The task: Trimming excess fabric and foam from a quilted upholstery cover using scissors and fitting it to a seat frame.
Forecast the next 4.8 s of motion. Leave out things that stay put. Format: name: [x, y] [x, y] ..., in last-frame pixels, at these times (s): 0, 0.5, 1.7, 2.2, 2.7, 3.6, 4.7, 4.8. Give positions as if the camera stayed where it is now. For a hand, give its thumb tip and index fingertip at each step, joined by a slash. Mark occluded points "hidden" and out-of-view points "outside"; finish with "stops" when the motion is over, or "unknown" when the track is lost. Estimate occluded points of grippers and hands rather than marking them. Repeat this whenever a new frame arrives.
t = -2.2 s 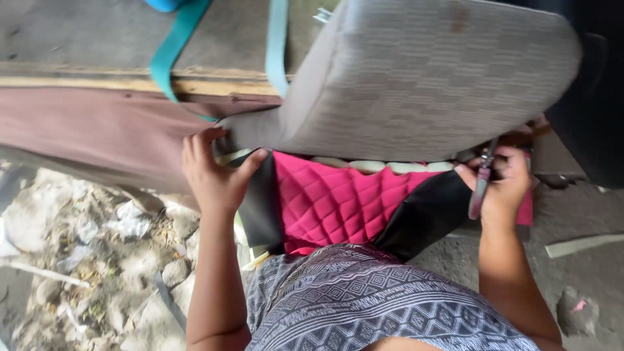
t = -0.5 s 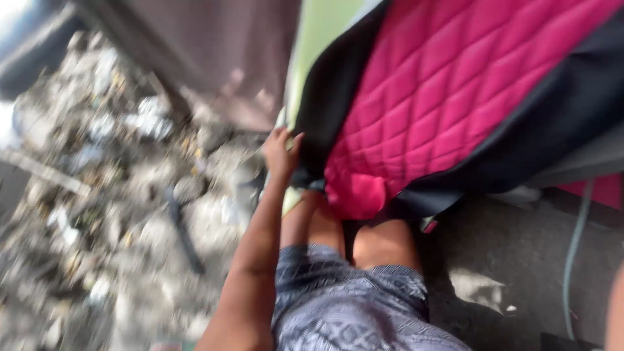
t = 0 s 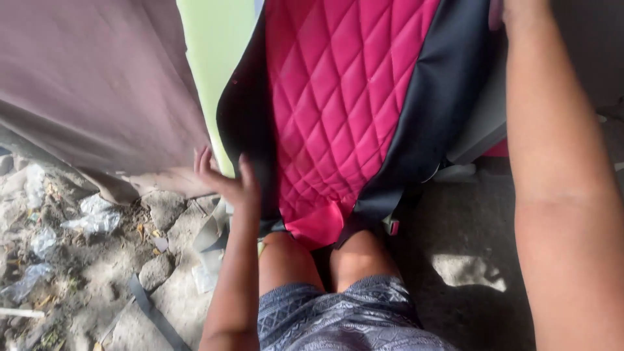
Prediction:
large scissors with maroon handles: hidden hidden hidden hidden [488, 50] [432, 115] [437, 135] [435, 134]
pink quilted cover with black sides: [345, 110] [341, 97] [339, 74] [325, 79] [359, 75] [362, 36] [343, 58] [345, 56]
left hand: [246, 159]/[215, 151] [294, 48]/outside [194, 17]/[193, 24] [217, 24]/[205, 19] outside [480, 30]/outside [447, 73]/[476, 14] [450, 69]/[475, 13]

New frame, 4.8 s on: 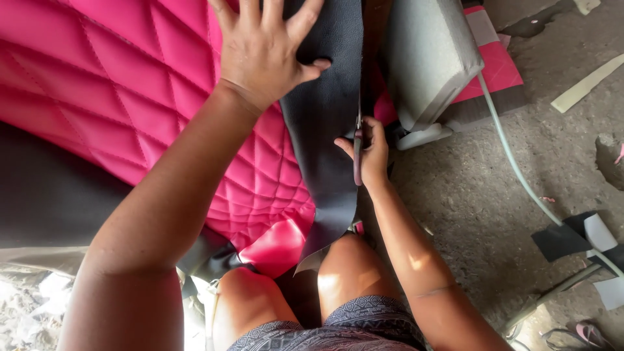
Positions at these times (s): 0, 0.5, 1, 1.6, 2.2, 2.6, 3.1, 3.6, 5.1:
large scissors with maroon handles: [359, 132] [364, 159] [363, 146] [360, 129] [358, 99] [357, 87] [354, 73] [356, 83] [366, 29]
pink quilted cover with black sides: [166, 112] [161, 117] [161, 121] [161, 121] [161, 118] [160, 107] [161, 101] [171, 94] [154, 92]
left hand: [327, 67]/outside [332, 78]/outside [330, 79]/outside [330, 81]/[307, 1] [338, 78]/outside [333, 77]/outside [342, 72]/outside [337, 13]/outside [348, 36]/outside
right hand: [337, 141]/[359, 120] [349, 179]/[357, 127] [341, 163]/[358, 120] [339, 148]/[354, 108] [337, 117]/[352, 72] [334, 104]/[347, 69] [330, 88]/[348, 58] [329, 97]/[355, 57] [332, 55]/outside

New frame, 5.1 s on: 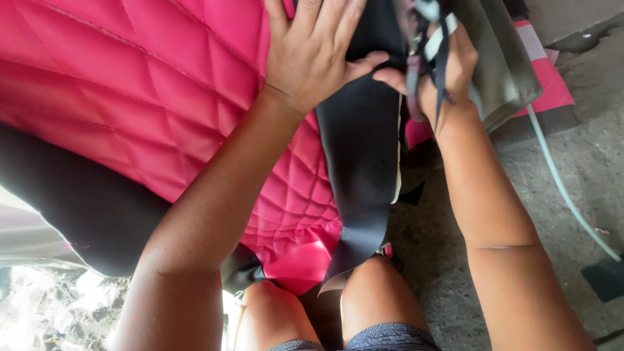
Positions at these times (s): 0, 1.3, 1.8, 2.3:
large scissors with maroon handles: [413, 54] hidden [432, 77] [408, 87]
left hand: [394, 60]/outside [389, 57]/outside [384, 49]/outside [387, 59]/outside

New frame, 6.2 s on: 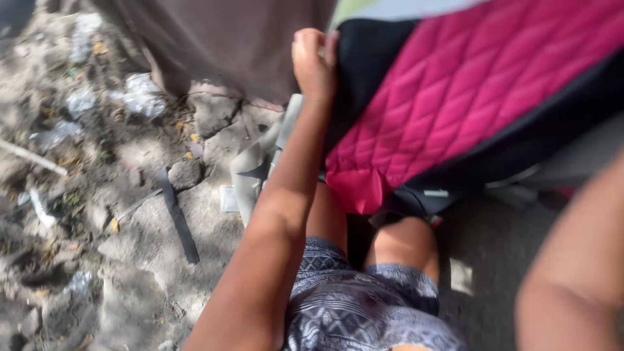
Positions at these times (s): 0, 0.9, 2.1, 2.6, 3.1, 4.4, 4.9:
large scissors with maroon handles: hidden [536, 175] [591, 199] outside outside [428, 243] [409, 238]
pink quilted cover with black sides: [458, 98] [449, 98] [421, 167] [465, 261] [430, 226] [379, 161] [365, 193]
left hand: [334, 35]/[325, 46] [326, 27]/[315, 42] [358, 107]/[323, 72] [168, 142]/[154, 76] [186, 181]/[200, 115] [367, 216]/[385, 179] [360, 217]/[368, 184]

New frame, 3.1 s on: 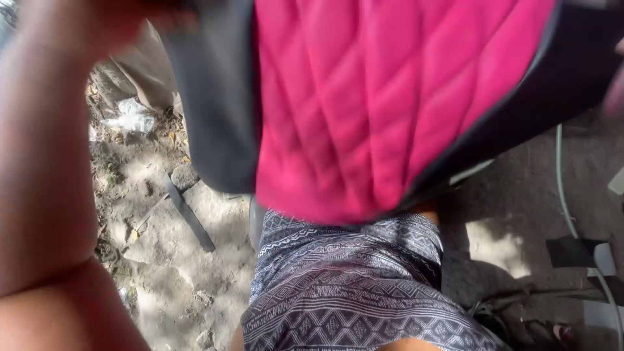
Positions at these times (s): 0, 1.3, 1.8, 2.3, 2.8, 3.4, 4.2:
large scissors with maroon handles: [614, 98] [418, 166] [402, 171] [464, 185] outside outside hidden
pink quilted cover with black sides: [375, 98] [336, 92] [341, 140] [335, 137] stops
left hand: [152, 87]/[150, 33] [347, 145]/[353, 107] [349, 160]/[349, 130] [491, 207]/[483, 196] unknown
right hand: [577, 100]/[601, 81] [402, 172]/[416, 166] [402, 177]/[405, 174] [455, 191]/[462, 192] outside outside unknown

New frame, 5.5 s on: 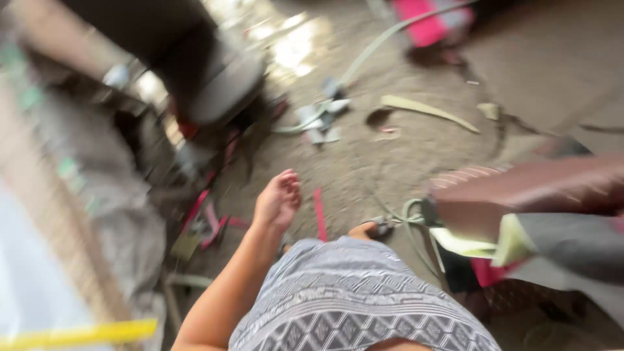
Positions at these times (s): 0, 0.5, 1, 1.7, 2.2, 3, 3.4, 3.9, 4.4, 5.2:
large scissors with maroon handles: hidden hidden hidden [277, 84] [285, 56] [252, 49] [253, 51] [256, 53] [257, 56] [258, 60]
long pink quilted cover with black sides: hidden hidden [152, 74] [161, 55] [207, 81] [193, 64] [201, 61] [211, 78] [214, 87] [213, 90]
left hand: [289, 178]/[289, 173] [194, 242]/[196, 239] [81, 126]/[106, 89] [172, 13]/outside [205, 94]/[193, 95] [184, 97]/[186, 99] [176, 95]/[159, 99] [199, 124]/[193, 132] [199, 134]/[195, 137] [201, 140]/[199, 140]

